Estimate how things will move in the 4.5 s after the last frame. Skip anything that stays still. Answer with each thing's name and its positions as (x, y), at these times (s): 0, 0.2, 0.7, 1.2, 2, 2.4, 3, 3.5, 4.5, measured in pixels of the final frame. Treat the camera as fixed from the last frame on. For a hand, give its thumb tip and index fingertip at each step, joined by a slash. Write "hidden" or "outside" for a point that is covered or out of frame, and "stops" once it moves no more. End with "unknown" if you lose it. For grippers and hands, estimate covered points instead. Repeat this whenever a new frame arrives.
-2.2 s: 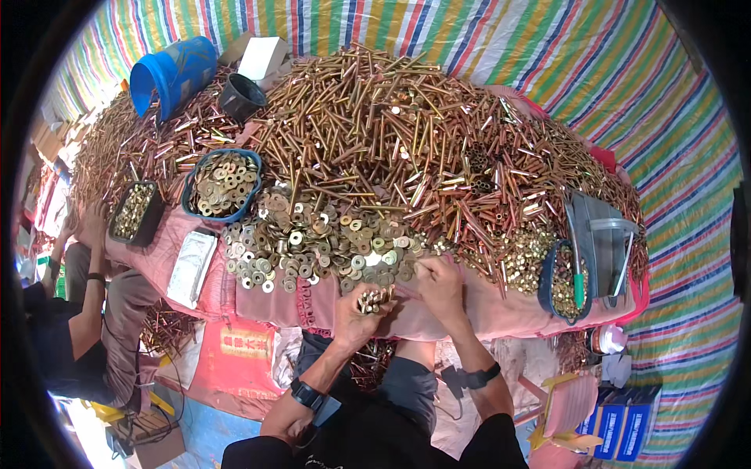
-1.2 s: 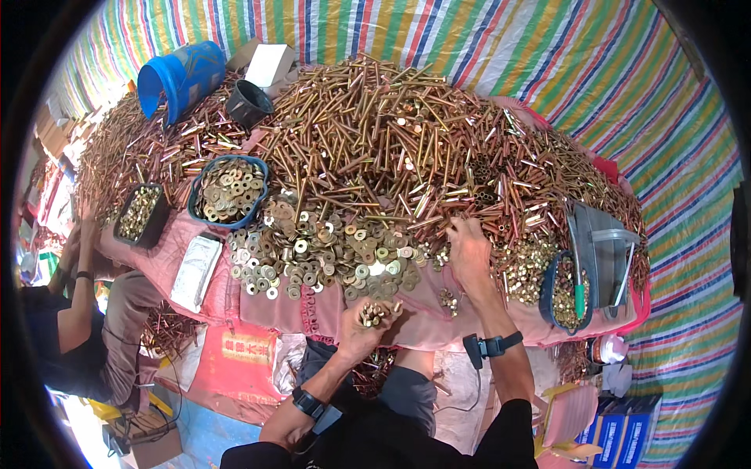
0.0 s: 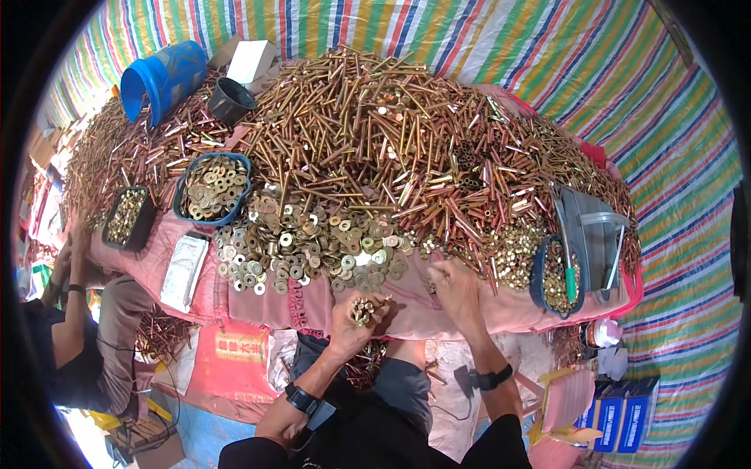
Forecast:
right hand: (429, 273)/(434, 268) (425, 258)/(430, 254) (419, 271)/(422, 265) (398, 300)/(394, 286) (394, 308)/(397, 295) (397, 303)/(396, 291) (400, 304)/(401, 294) (388, 308)/(402, 299) (395, 303)/(406, 293)

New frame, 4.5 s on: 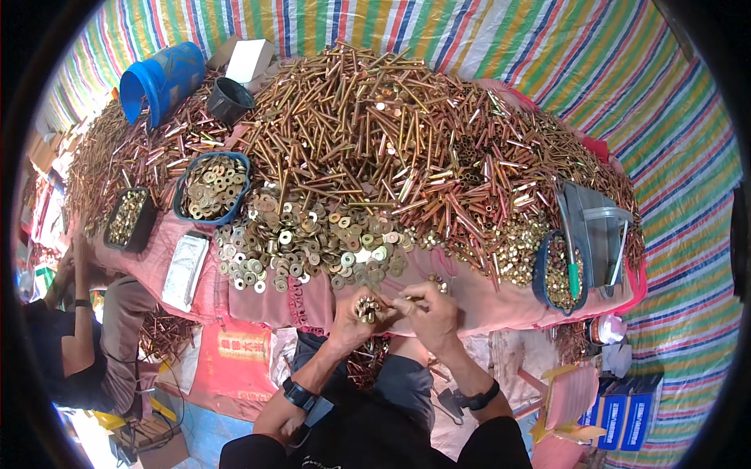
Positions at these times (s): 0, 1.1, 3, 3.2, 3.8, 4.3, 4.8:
left hand: (389, 316)/(383, 308) (381, 308)/(376, 298) (377, 309)/(373, 301) (376, 308)/(373, 301) (379, 312)/(372, 303) (380, 307)/(376, 292) (375, 310)/(376, 292)
right hand: (395, 300)/(406, 290) (402, 280)/(401, 281) (405, 319)/(402, 303) (405, 312)/(410, 281) (386, 295)/(392, 266) (449, 274)/(452, 269) (460, 256)/(465, 253)

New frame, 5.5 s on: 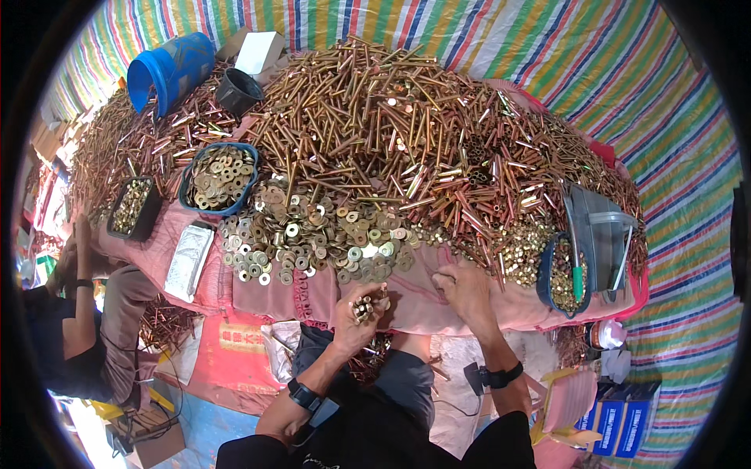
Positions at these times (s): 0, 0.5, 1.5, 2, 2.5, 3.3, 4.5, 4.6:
right hand: (441, 277)/(442, 272) (439, 278)/(438, 274) (395, 288)/(393, 278) (383, 297)/(394, 284) (384, 299)/(396, 291) (446, 306)/(462, 292) (487, 281)/(498, 265) (481, 275)/(490, 261)

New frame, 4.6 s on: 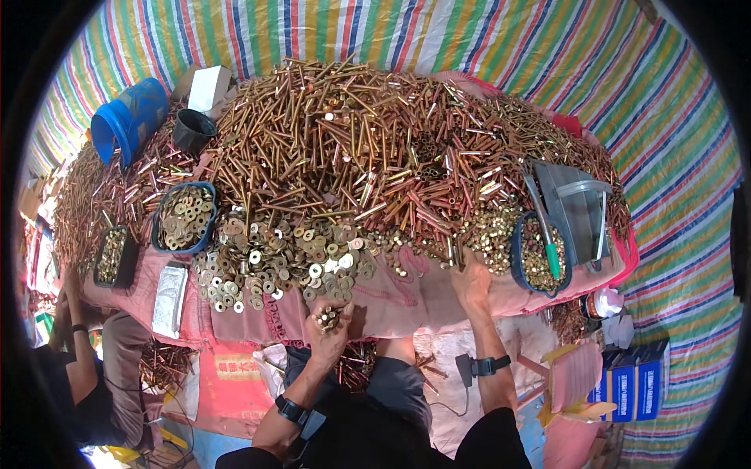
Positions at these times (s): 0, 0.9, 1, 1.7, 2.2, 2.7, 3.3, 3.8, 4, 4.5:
right hand: (453, 269)/(461, 255) (469, 236)/(491, 231) (464, 231)/(483, 225) (385, 219)/(417, 208) (474, 238)/(508, 231) (468, 221)/(483, 218) (425, 226)/(445, 209) (467, 233)/(481, 230) (445, 230)/(454, 230) (416, 212)/(446, 209)

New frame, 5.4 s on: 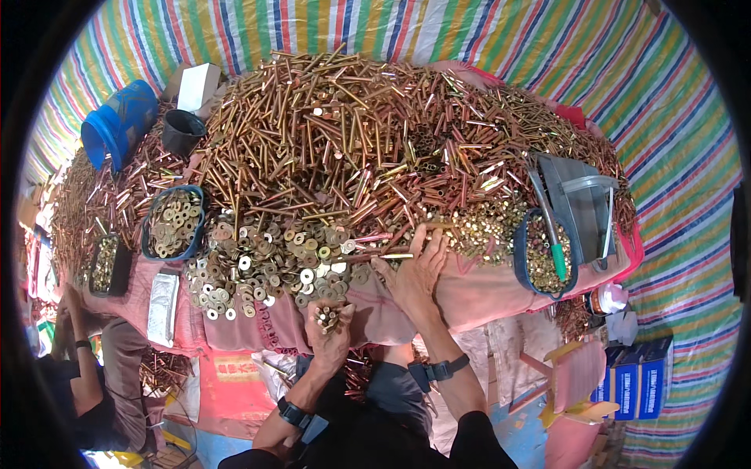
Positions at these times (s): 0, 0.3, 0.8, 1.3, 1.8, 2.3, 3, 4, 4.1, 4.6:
bunch of brass-coloured bolts: (327, 318) (326, 313) (324, 319) (325, 320) (335, 320) (342, 322) stops
left hand: (350, 307)/(336, 305) (350, 305)/(328, 293) (340, 307)/(334, 305) (340, 310)/(334, 306) (348, 314)/(343, 307) (353, 316)/(350, 304) (355, 309)/(345, 302) (352, 312)/(346, 296) (352, 312)/(347, 296) (357, 314)/(354, 297)
right hand: (371, 260)/(426, 224) (365, 245)/(410, 198) (386, 273)/(387, 260) (368, 282)/(364, 274) (371, 273)/(372, 268) (362, 293)/(366, 284) (367, 276)/(373, 252) (370, 284)/(370, 272) (369, 280)/(371, 271) (365, 295)/(358, 286)

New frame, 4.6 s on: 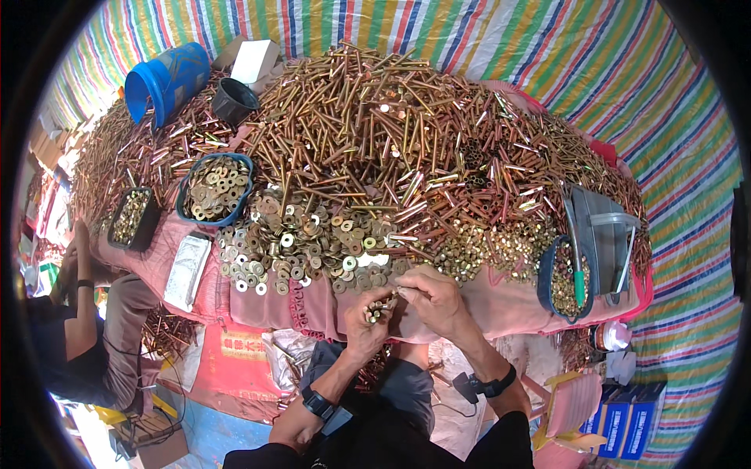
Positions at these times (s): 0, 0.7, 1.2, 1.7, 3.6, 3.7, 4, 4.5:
copper-coloured metal sleeve: hidden hidden hidden hidden (400, 239) (398, 240) (406, 270) hidden
right hand: (405, 290)/(400, 280) (397, 300)/(399, 282) (390, 304)/(399, 292) (395, 300)/(401, 292) (398, 258)/(405, 252) (401, 259)/(408, 254) (399, 285)/(416, 249) (426, 289)/(428, 278)

